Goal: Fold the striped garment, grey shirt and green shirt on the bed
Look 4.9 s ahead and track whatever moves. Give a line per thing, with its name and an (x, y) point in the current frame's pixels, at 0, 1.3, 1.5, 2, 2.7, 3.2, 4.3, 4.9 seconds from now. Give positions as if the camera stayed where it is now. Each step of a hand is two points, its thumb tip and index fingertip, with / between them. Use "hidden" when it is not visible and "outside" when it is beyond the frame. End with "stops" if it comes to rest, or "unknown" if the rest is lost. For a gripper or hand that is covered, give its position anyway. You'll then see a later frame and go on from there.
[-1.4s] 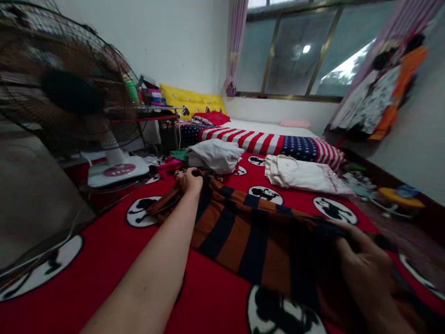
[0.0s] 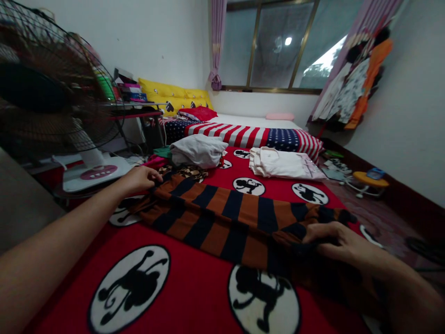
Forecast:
orange and navy striped garment: (233, 223) (211, 220) (214, 221) (215, 218) (213, 215) stops
right hand: (314, 249)/(306, 252) (345, 214)/(351, 213) (347, 217)/(346, 214) (358, 224)/(355, 222) (358, 233)/(348, 233) (342, 254)/(332, 253) (353, 290)/(345, 291) (341, 273)/(351, 292)

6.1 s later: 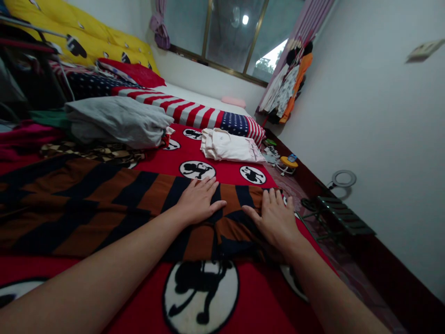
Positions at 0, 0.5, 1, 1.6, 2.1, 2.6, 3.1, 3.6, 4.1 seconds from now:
orange and navy striped garment: (143, 206) (166, 206) (190, 215) (190, 212) (184, 211) (202, 217) (237, 221) stops
left hand: (226, 202)/(220, 183) (226, 202)/(218, 183) (177, 212)/(176, 187) (78, 166)/(88, 160) (64, 148)/(44, 158) (101, 167)/(77, 162) (248, 195)/(241, 186) (228, 223)/(236, 203) (229, 225)/(234, 203)
right hand: (240, 206)/(262, 191) (237, 204)/(249, 189) (226, 206)/(229, 191) (225, 206)/(229, 192) (225, 206)/(229, 192) (256, 189)/(253, 182) (291, 188)/(275, 190) (274, 195)/(268, 191) (280, 207)/(279, 198)

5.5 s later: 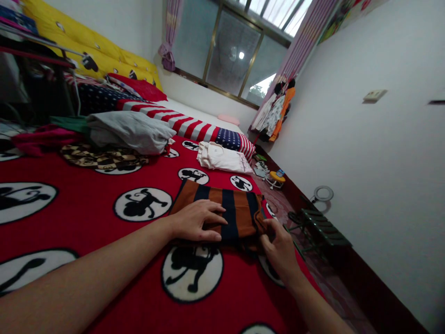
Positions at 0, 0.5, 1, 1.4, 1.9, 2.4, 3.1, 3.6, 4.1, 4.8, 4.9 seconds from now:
orange and navy striped garment: (226, 212) (226, 211) (227, 212) (227, 212) (227, 211) (226, 212) (227, 212) (226, 213) (226, 213) (218, 215) (218, 215)
left hand: (220, 240)/(227, 225) (220, 240)/(227, 226) (220, 240)/(227, 225) (219, 239)/(227, 225) (219, 239)/(228, 225) (219, 239)/(227, 225) (221, 243)/(231, 223) (221, 243)/(229, 223) (223, 239)/(230, 221) (206, 211)/(213, 202) (209, 212)/(215, 201)
right hand: (264, 234)/(260, 225) (251, 239)/(255, 232) (266, 227)/(269, 225) (267, 219)/(264, 218) (268, 225)/(270, 221) (257, 232)/(260, 220) (277, 222)/(270, 220) (251, 190)/(255, 194) (255, 195)/(261, 206) (256, 219)/(261, 219) (263, 218)/(264, 218)

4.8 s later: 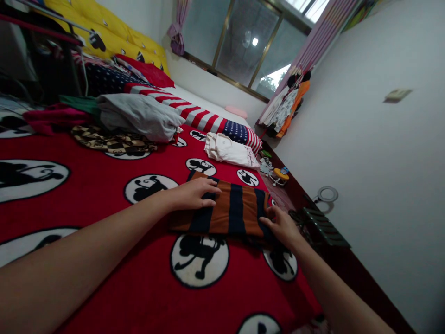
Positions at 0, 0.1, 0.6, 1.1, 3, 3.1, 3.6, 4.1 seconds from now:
orange and navy striped garment: (225, 208) (225, 208) (224, 210) (227, 202) (211, 202) (207, 200) (218, 193) (219, 195)
left hand: (214, 203)/(221, 194) (217, 204)/(223, 194) (215, 211)/(218, 189) (223, 257)/(241, 230) (174, 146)/(175, 146) (189, 150)/(192, 149) (226, 216)/(225, 218) (220, 219)/(221, 218)
right hand: (263, 215)/(268, 215) (269, 214)/(271, 214) (257, 195)/(258, 181) (242, 190)/(242, 182) unknown

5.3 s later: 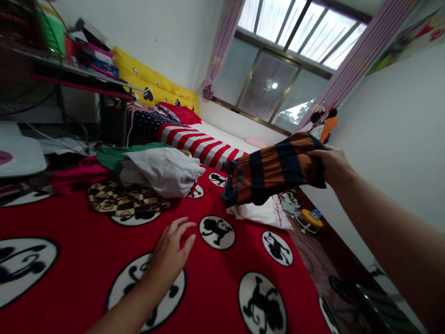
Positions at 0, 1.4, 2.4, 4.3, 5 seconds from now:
orange and navy striped garment: (275, 171) (268, 207) stops
grey shirt: (162, 171) (162, 171) (226, 185) (237, 299) (237, 313)
left hand: (192, 234)/(196, 226) (190, 243)/(196, 242) (231, 183)/(226, 175) (157, 251)/(158, 226) (192, 329)/(206, 315)
right hand: (306, 153)/(306, 147) (213, 290)/(211, 281) (261, 277)/(251, 261) (298, 304)/(308, 279) (293, 320)/(289, 286)

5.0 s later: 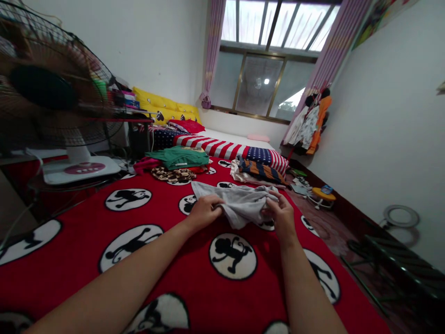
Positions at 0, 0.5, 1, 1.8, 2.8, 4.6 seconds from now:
grey shirt: (240, 203) (210, 202) (214, 201) (221, 208) (231, 209) (227, 228)
left hand: (219, 206)/(225, 204) (174, 177)/(176, 171) (221, 217)/(216, 221) (216, 198)/(219, 199) (216, 205)/(217, 200) unknown
right hand: (267, 199)/(268, 193) (247, 210)/(252, 195) unknown

